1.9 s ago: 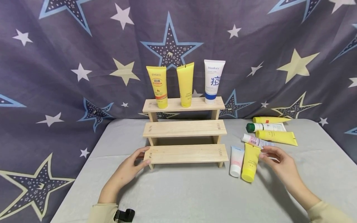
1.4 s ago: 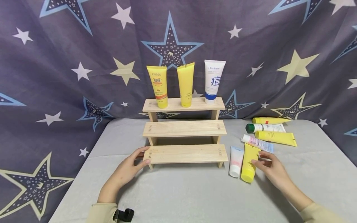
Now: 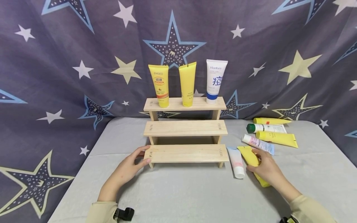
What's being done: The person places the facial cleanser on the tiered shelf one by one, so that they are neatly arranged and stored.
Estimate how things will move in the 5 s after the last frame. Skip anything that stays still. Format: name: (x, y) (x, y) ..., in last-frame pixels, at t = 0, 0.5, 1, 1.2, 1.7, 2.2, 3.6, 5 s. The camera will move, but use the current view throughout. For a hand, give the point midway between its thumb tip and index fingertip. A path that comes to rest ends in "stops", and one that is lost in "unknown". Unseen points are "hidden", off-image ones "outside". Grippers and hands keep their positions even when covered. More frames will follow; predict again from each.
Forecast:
yellow tube with orange label: (254, 166) (259, 164) (260, 160) (259, 157) (250, 149) (235, 142) (182, 113) (162, 112)
right hand: (245, 158) (250, 156) (251, 150) (251, 147) (245, 140) (232, 136) (179, 110) (160, 109)

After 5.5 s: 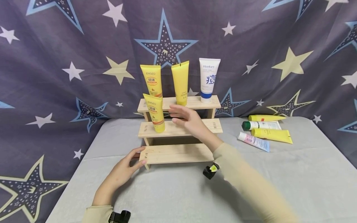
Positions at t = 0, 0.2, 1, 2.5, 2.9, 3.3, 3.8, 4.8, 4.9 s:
small blue and pink tube: (231, 155) (231, 155) (231, 155) (232, 161) (232, 160) (234, 157) (237, 146) (220, 135) (217, 134)
right hand: (168, 112) (175, 115) (219, 133) (228, 154) (227, 156) (230, 154) (235, 145) (217, 135) (214, 133)

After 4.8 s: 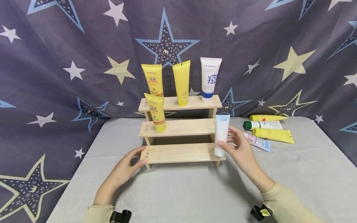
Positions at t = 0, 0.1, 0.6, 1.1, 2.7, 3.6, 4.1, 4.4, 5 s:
small blue and pink tube: (221, 135) (218, 134) (206, 126) (194, 118) (183, 113) stops
right hand: (218, 135) (215, 133) (205, 125) (192, 118) (181, 116) (206, 123) (225, 130) (234, 135) (251, 138)

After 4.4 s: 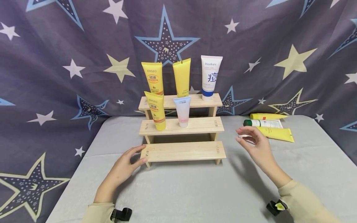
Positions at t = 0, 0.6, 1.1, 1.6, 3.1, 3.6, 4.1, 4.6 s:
small blue and pink tube: (256, 140) (256, 140) (254, 139) (254, 139) (255, 138) (257, 135) (256, 132) (250, 123)
right hand: (234, 133) (251, 137) (256, 139) (257, 142) (258, 140) (260, 134) (257, 127) (249, 117)

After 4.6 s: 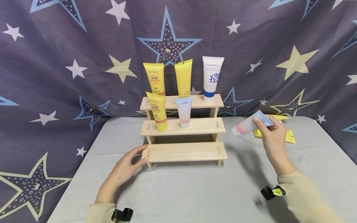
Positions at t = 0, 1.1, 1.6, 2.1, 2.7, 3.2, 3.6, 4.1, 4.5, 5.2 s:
small blue and pink tube: (252, 124) (219, 113) (216, 112) (214, 112) stops
plain yellow tube: (288, 136) (288, 136) (288, 136) (288, 136) (288, 136) (288, 136) (288, 136) (288, 136) (288, 136) (276, 136)
right hand: (250, 118) (217, 104) (212, 103) (209, 103) (217, 104) (240, 110) (262, 118) (281, 129) (286, 133) (288, 133)

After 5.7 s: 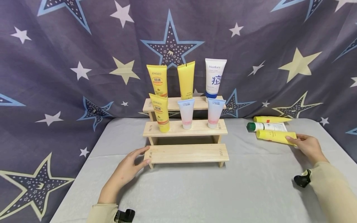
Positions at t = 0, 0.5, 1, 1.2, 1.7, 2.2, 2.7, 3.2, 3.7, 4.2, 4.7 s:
plain yellow tube: (277, 136) (279, 137) (280, 136) (280, 135) (280, 133) (280, 135) (276, 137) (255, 143) (229, 144) (204, 145) (189, 141)
right hand: (289, 135) (290, 136) (287, 135) (287, 133) (286, 128) (284, 127) (277, 126) (257, 131) (232, 135) (208, 136) (190, 134)

